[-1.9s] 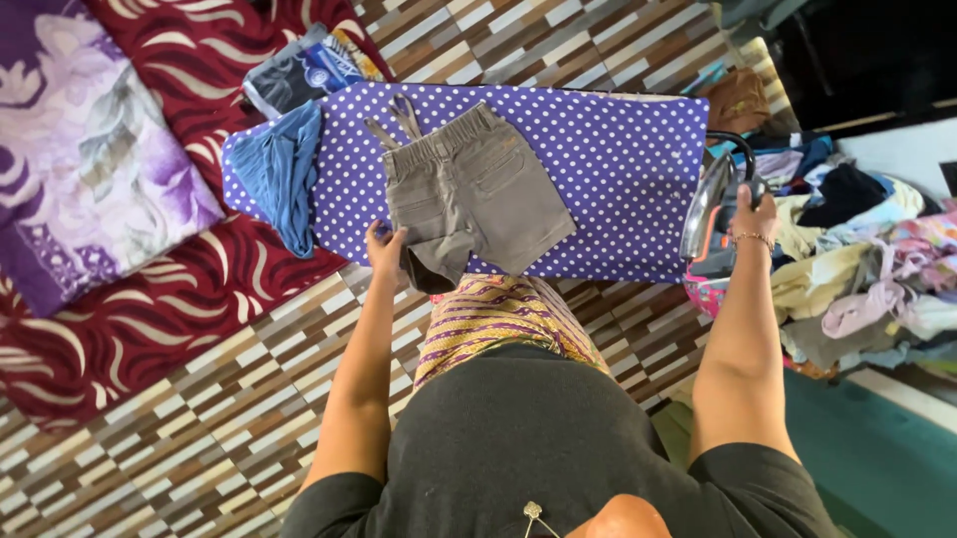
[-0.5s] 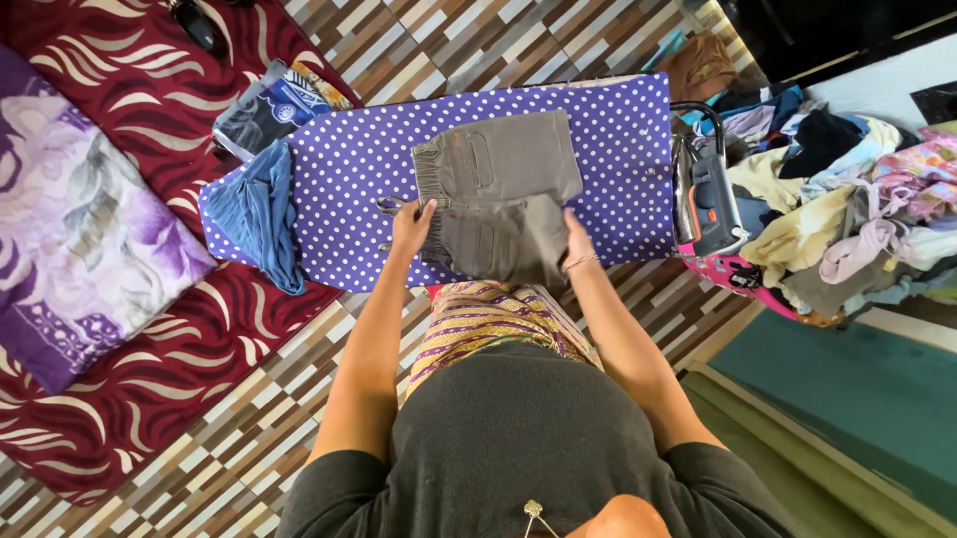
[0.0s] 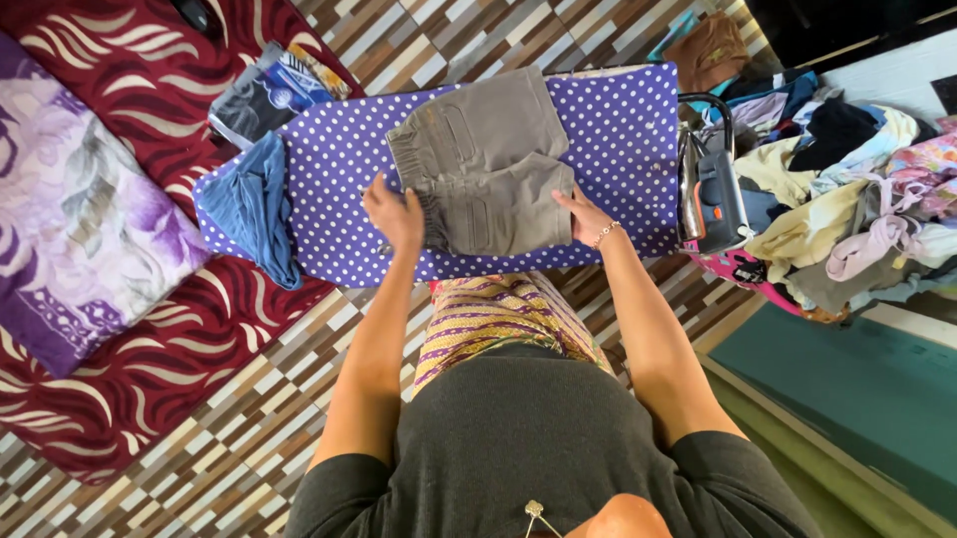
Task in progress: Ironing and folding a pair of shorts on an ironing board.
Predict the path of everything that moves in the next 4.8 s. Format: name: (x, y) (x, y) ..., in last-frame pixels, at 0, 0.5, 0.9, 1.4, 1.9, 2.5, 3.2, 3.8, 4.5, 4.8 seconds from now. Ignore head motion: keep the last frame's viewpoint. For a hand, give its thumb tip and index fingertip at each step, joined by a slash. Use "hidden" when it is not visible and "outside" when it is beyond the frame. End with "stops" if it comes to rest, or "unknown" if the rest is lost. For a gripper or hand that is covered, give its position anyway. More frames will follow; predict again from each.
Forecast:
khaki drawstring shorts: (484, 172) (490, 162) (489, 152) (485, 143) (495, 143) (519, 151) (502, 157) (506, 172) (507, 179) (511, 181)
gray and orange clothes iron: (712, 191) (712, 191) (712, 191) (712, 191) (712, 191) (726, 163) (546, 193) (517, 241) (629, 234) (566, 234)
left hand: (411, 187)/(385, 170) (564, 231)/(572, 179) (566, 226)/(575, 177) (560, 227)/(580, 182) (582, 214)/(582, 146) (526, 270)/(533, 231) (446, 205)/(436, 206) (439, 204)/(429, 209) (440, 215)/(431, 217) (483, 230)/(473, 198)
right hand: (555, 189)/(569, 179) (560, 231)/(578, 204) (566, 135)/(570, 148) (530, 80)/(538, 83) (669, 151)/(674, 145) (745, 136)/(769, 146) (519, 205)/(545, 195) (494, 255)/(514, 234) (631, 204)/(635, 216) (576, 219)/(563, 231)

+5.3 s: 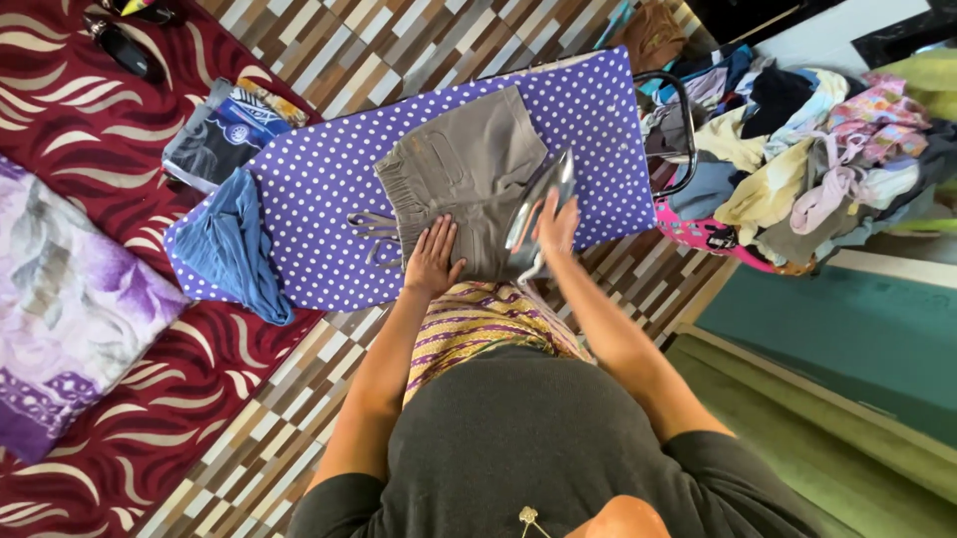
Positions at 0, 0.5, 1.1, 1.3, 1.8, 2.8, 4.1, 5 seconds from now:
khaki drawstring shorts: (464, 194) (466, 189) (467, 164) (467, 160) (480, 163) (500, 167) (496, 152) (485, 144)
gray and orange clothes iron: (540, 218) (542, 207) (515, 227) (517, 196) (676, 182) (710, 128) (710, 128) (690, 111)
left hand: (466, 257)/(453, 218) (466, 255)/(451, 215) (449, 240)/(439, 205) (437, 256)/(431, 222) (437, 254)/(442, 225) (465, 220)/(453, 201) (537, 213)/(543, 177) (520, 239)/(526, 206)
right hand: (554, 184)/(551, 198) (553, 178)/(557, 190) (501, 236)/(519, 216) (501, 199)/(526, 183) (666, 160)/(699, 156) (597, 150)/(596, 142) (566, 155)/(578, 156) (682, 108)/(705, 98)

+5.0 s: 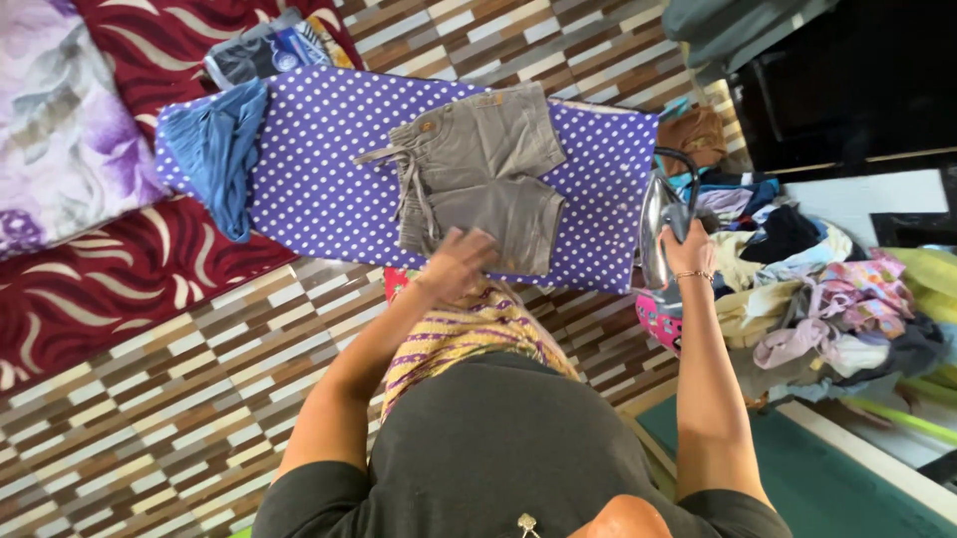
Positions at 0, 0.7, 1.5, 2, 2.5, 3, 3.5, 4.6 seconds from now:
khaki drawstring shorts: (478, 181) (489, 173) (491, 178) (498, 182) stops
gray and orange clothes iron: (667, 227) (500, 214) (533, 211) (511, 237) (499, 236) (502, 224) (493, 213) (495, 233)
left hand: (476, 280)/(494, 252) (434, 201)/(419, 192) (431, 191)/(424, 191) (438, 212)/(425, 208) (434, 210)/(422, 209) (432, 205)/(421, 203) stops
right hand: (661, 222)/(683, 222) (482, 223)/(510, 202) (516, 218)/(546, 205) (494, 251)/(522, 242) (476, 249)/(512, 248) (480, 234)/(513, 221) (472, 219)/(502, 207) (476, 242)/(508, 234)

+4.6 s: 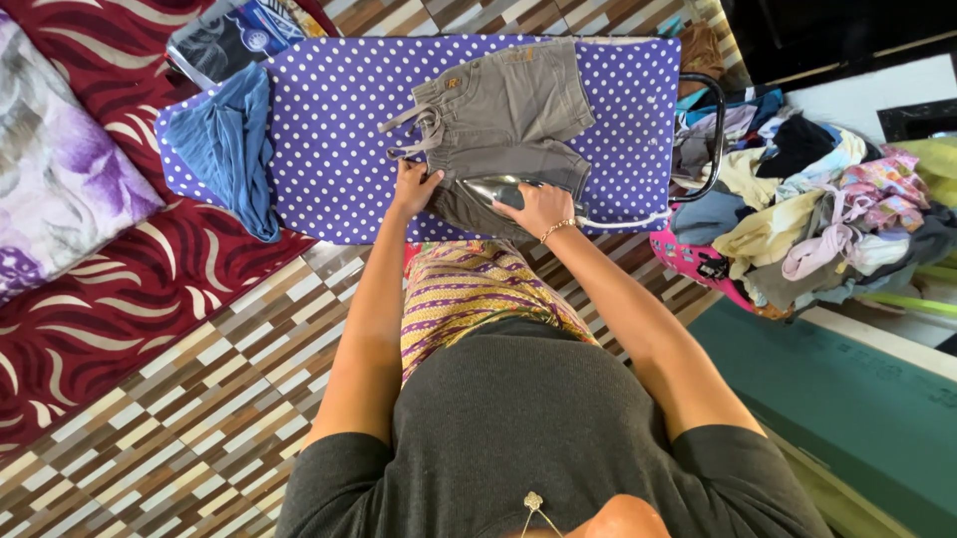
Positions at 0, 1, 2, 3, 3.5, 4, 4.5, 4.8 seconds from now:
khaki drawstring shorts: (502, 142) (492, 139) (429, 133) (455, 155) (460, 150) (446, 146) (442, 142) (439, 134)
gray and orange clothes iron: (510, 194) (578, 200) (628, 185) (512, 189) (505, 207) (492, 158) (515, 159) (497, 143)
left hand: (445, 169)/(428, 173) (434, 190)/(412, 179) (485, 192)/(498, 165) (425, 198)/(444, 170) (417, 212)/(443, 169) (427, 219)/(434, 168) (423, 208)/(428, 165) (422, 211)/(427, 163)
right hand: (491, 207)/(523, 193) (565, 203)/(597, 200) (626, 165)/(647, 178) (500, 196)/(528, 188) (487, 217)/(515, 205) (474, 157)/(501, 160) (505, 154)/(533, 155) (479, 142)/(506, 146)

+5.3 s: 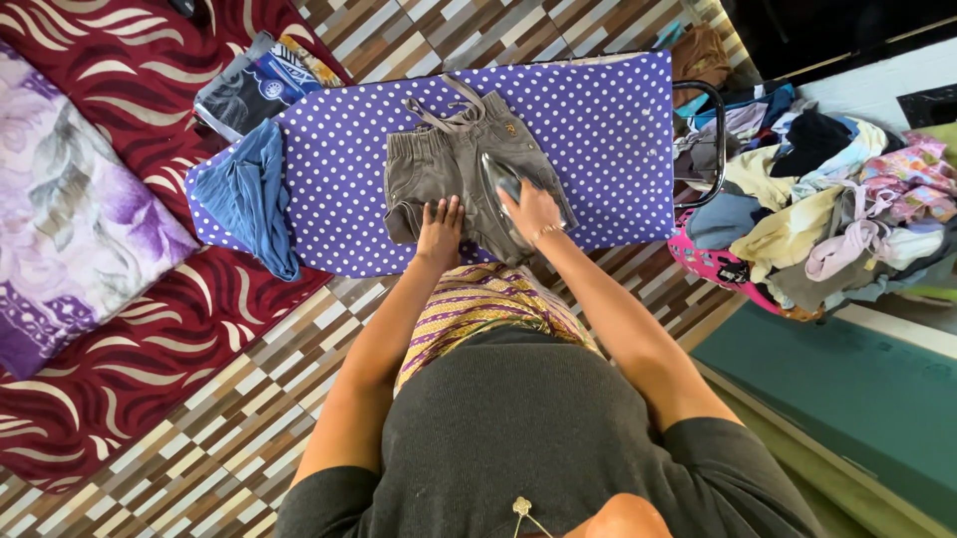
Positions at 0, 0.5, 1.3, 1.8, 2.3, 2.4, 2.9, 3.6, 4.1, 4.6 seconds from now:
khaki drawstring shorts: (470, 176) (469, 181) (477, 182) (479, 180) (475, 180) (480, 179) (504, 178) (557, 195) (542, 190) (539, 164)
gray and orange clothes iron: (508, 191) (516, 187) (561, 199) (511, 186) (522, 187) (529, 187) (734, 179) (739, 173) stops
left hand: (457, 250)/(460, 203) (469, 280)/(449, 218) (461, 280)/(453, 216) (464, 286)/(455, 218) (462, 284)/(454, 216) (462, 283)/(456, 216) (483, 265)/(475, 218) (509, 222)/(516, 206) (478, 208)/(466, 210) (452, 128)/(455, 132)
right hand: (496, 189)/(522, 184) (507, 184)/(531, 180) (550, 201)/(577, 197) (496, 181)/(520, 180) (507, 188)/(532, 175) (518, 185)/(544, 175) (724, 153)/(752, 153) (637, 231)/(637, 230) (588, 239)/(601, 251) (634, 138)/(632, 138)

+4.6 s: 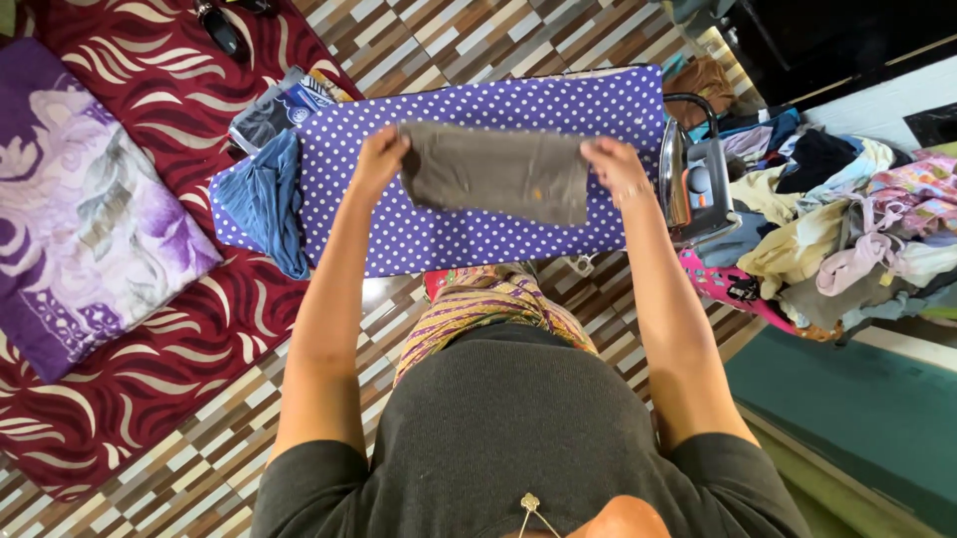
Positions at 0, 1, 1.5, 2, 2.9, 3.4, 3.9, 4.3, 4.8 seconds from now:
khaki drawstring shorts: (493, 172) (486, 205) (493, 212) (494, 224) (484, 224) (488, 229) (481, 234) (495, 157) (490, 206)
left hand: (409, 138)/(413, 142) (413, 216)/(393, 197) (415, 198)/(408, 216) (424, 220)/(418, 228) (412, 199)/(406, 202) (497, 245)/(498, 211) (440, 199)/(420, 162) (396, 220)/(409, 205) (421, 247)/(432, 229)
right hand: (584, 147)/(583, 148) (550, 188)/(559, 169) (568, 208)/(571, 216) (581, 194)/(554, 214) (528, 259)/(516, 241) (567, 241)/(568, 243) (531, 235)/(543, 223) (578, 202)/(571, 192) (556, 209)/(566, 190)

